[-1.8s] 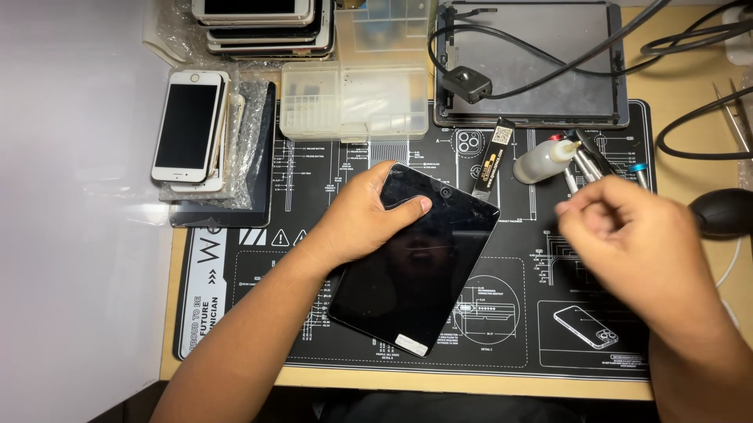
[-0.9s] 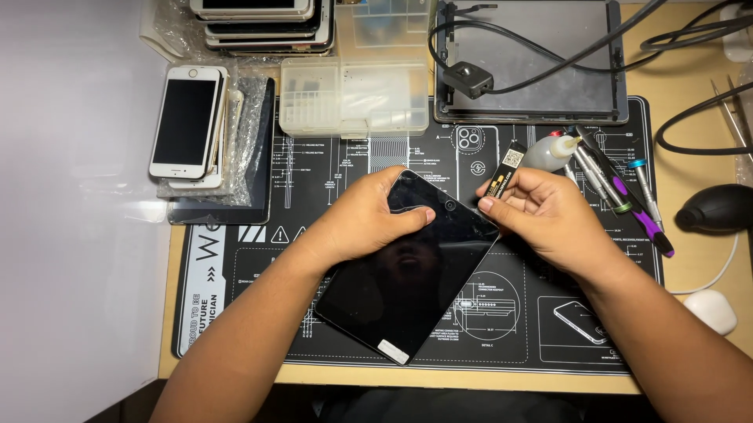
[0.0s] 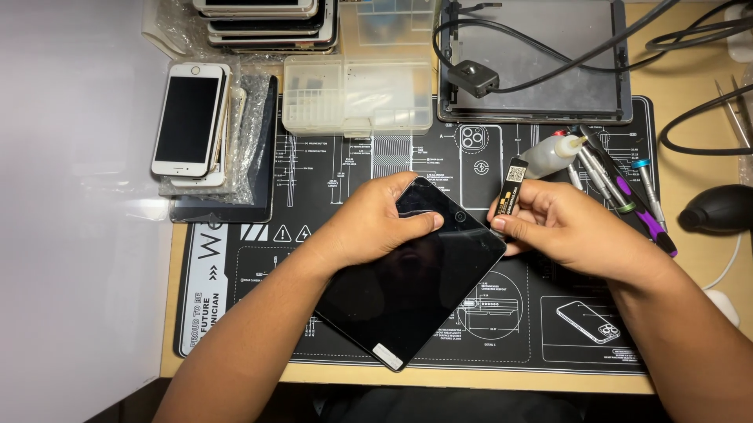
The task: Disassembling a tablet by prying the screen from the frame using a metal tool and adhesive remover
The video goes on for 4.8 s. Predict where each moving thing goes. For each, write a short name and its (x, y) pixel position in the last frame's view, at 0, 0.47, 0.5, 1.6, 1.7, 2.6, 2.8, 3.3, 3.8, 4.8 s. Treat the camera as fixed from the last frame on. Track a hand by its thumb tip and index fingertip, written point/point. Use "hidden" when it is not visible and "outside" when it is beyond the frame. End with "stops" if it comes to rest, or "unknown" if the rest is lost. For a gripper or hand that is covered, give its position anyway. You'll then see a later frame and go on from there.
black tablet: (408, 274) (407, 276) (407, 276) (407, 279) (408, 280) (459, 231) (466, 231) (470, 228) (470, 227) (454, 219)
flat metal pry tool with black label: (511, 193) (513, 198) (511, 198) (519, 206) (523, 207) (634, 228) (638, 222) (635, 221) (636, 214) (639, 195)
left hand: (439, 219)/(434, 210) (439, 220)/(431, 216) (440, 220)/(431, 216) (442, 223)/(435, 219) (443, 224)/(447, 214) (440, 227)/(431, 186) (438, 222)/(430, 187) (440, 222)/(435, 184) (441, 221)/(436, 184) (421, 209)/(412, 177)
right hand: (494, 224)/(487, 222) (494, 230)/(489, 231) (494, 232)/(489, 234) (501, 239)/(491, 238) (504, 242)/(496, 244) (560, 234)/(542, 221) (565, 231)/(547, 222) (566, 232)/(550, 221) (566, 230)/(553, 221) (560, 213)/(540, 206)

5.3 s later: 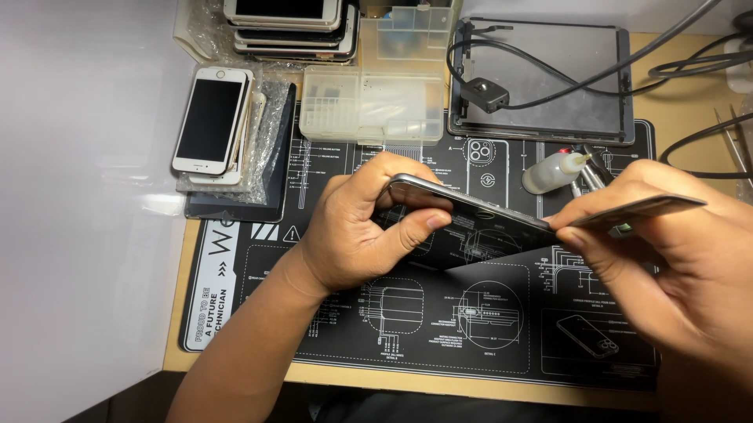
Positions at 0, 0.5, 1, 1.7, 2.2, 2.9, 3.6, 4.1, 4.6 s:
black tablet: (471, 226) (469, 226) (475, 229) (468, 226) (466, 221) (453, 213) (443, 196) stops
flat metal pry tool with black label: (629, 211) (632, 218) (619, 248) (613, 242) (619, 239) (618, 213) (611, 177) (601, 166) (595, 181)
left hand: (442, 219)/(434, 187) (531, 284)/(459, 170) (515, 229)/(478, 186) (501, 219)/(469, 188) (516, 222)/(463, 181) (513, 214)/(445, 171) (494, 200)/(433, 156) (506, 204)/(430, 153) (495, 202)/(440, 154)
right hand: (563, 229)/(549, 221) (567, 232)/(547, 221) (562, 256)/(549, 230) (547, 238)/(535, 219) (556, 237)/(538, 216) (545, 216)/(531, 200) (539, 187)/(526, 180) (536, 191)/(533, 155) (534, 190)/(533, 184)

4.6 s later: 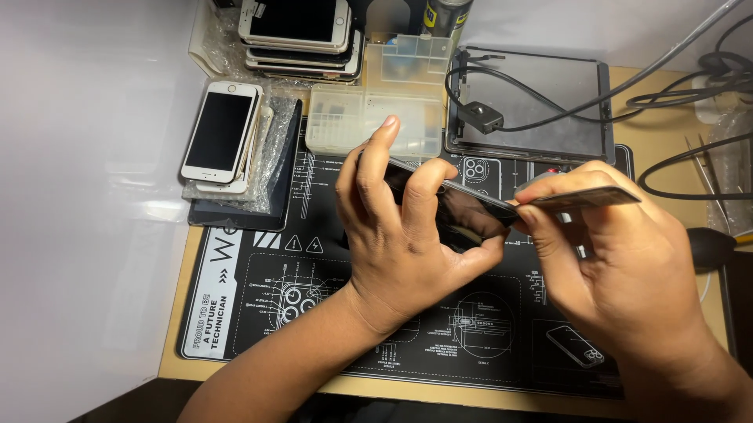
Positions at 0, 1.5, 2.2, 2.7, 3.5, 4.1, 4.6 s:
black tablet: (447, 207) (461, 227) (439, 232) (418, 219) (419, 227) (417, 228) (386, 218)
flat metal pry tool with black label: (579, 199) (591, 221) (589, 212) (590, 213) (559, 230) (568, 226) (578, 236)
left hand: (491, 216)/(442, 171) (509, 256)/(465, 199) (505, 245)/(477, 231) (481, 252)/(482, 235) (477, 257)/(484, 238) (477, 262)/(476, 242) (481, 255)/(482, 241)
right hand: (526, 205)/(524, 199) (527, 228)/(517, 215) (527, 235)/(525, 218) (527, 238)/(524, 219) (506, 238)/(505, 222) (506, 246)/(503, 226) (514, 252)/(502, 235)

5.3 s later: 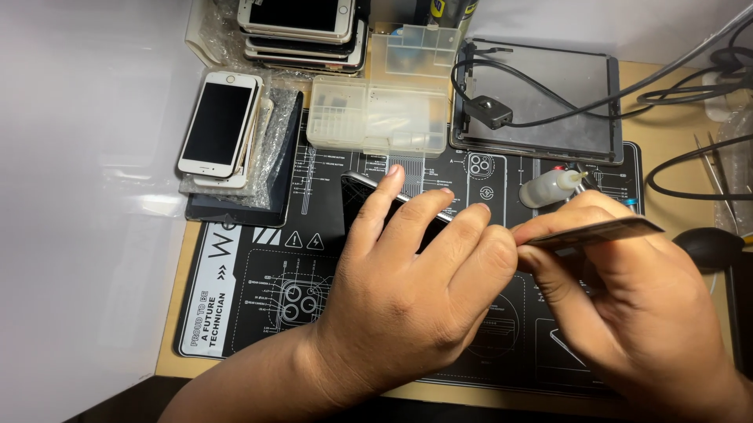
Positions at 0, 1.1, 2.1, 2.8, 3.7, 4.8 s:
black tablet: (398, 215) (394, 210) (427, 226) (406, 212) (405, 201) (410, 198)
flat metal pry tool with black label: (591, 233) (598, 261) (603, 257) (606, 255) (606, 227) (611, 235)
left hand: (498, 254)/(489, 243) (513, 248)/(491, 240) (509, 253)/(495, 239) (513, 239)/(506, 243) (512, 217)/(505, 222) (513, 218)/(505, 221)
right hand: (523, 253)/(518, 236) (526, 251)/(527, 238) (527, 249)/(529, 239) (540, 256)/(530, 241) (542, 240)/(539, 224) (537, 240)/(538, 227)

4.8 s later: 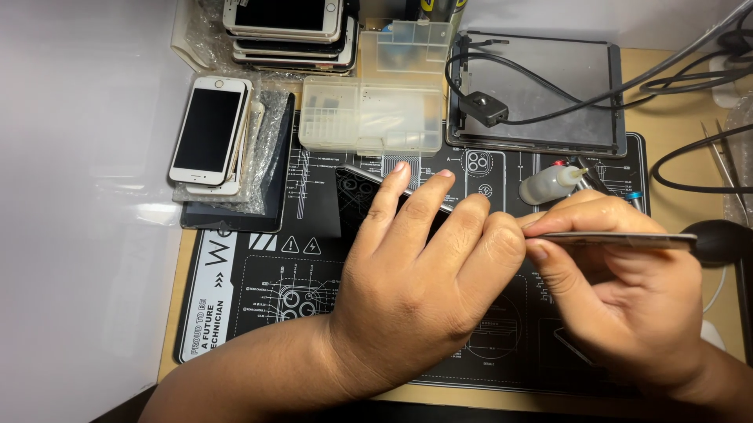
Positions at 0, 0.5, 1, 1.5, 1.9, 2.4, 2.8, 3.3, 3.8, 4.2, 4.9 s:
black tablet: (398, 207) (398, 209) (402, 210) (385, 206) (387, 204) (386, 204) (394, 208) (390, 209) (378, 210) (389, 219) (391, 236)
flat metal pry tool with black label: (612, 239) (608, 229) (606, 228) (612, 268) (604, 274) (588, 274) (586, 270) (580, 269) (566, 274) (563, 270) (589, 287)
left hand: (505, 227)/(498, 229) (511, 233)/(496, 231) (512, 241)/(495, 241) (521, 240)/(498, 236) (520, 239)/(497, 235) (501, 231)/(499, 227) (511, 237)/(497, 226) (499, 257)/(495, 230) (501, 255)/(496, 231) (500, 262)/(494, 225) (498, 263)/(485, 256)
right hand: (534, 244)/(535, 230) (535, 242)/(530, 230) (535, 244)/(527, 230) (529, 255)/(544, 240) (525, 253)/(539, 242) (518, 260)/(526, 243) (519, 259)/(523, 245) (514, 260)/(518, 247) (505, 271)/(512, 255) (505, 268)/(508, 255) (512, 281)/(520, 264)

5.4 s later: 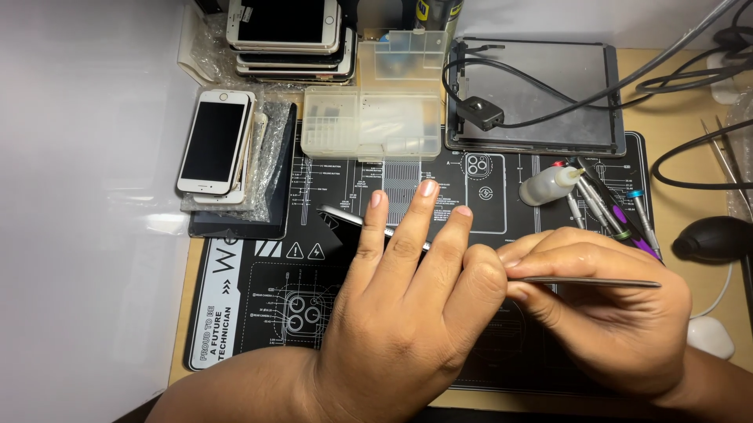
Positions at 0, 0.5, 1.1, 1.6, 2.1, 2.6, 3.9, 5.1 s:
black tablet: (388, 242) (393, 250) (400, 258) (405, 251) (411, 267) (412, 273) (398, 261) (411, 236)
flat metal pry tool with black label: (584, 281) (580, 294) (575, 324) (577, 310) (575, 323) (575, 328) (575, 309) (547, 297)
left hand: (496, 270)/(476, 263) (493, 283)/(472, 274) (487, 303)/(446, 285) (496, 289)/(433, 265) (497, 285)/(390, 213) (477, 292)/(399, 228) (474, 289)/(451, 286) (485, 278)/(475, 247)
right hand: (509, 295)/(509, 278) (511, 302)/(502, 284) (503, 316)/(499, 299) (497, 302)/(500, 284) (494, 309)/(497, 291) (496, 314)/(495, 300) (502, 309)/(498, 294) (491, 276)/(498, 265)

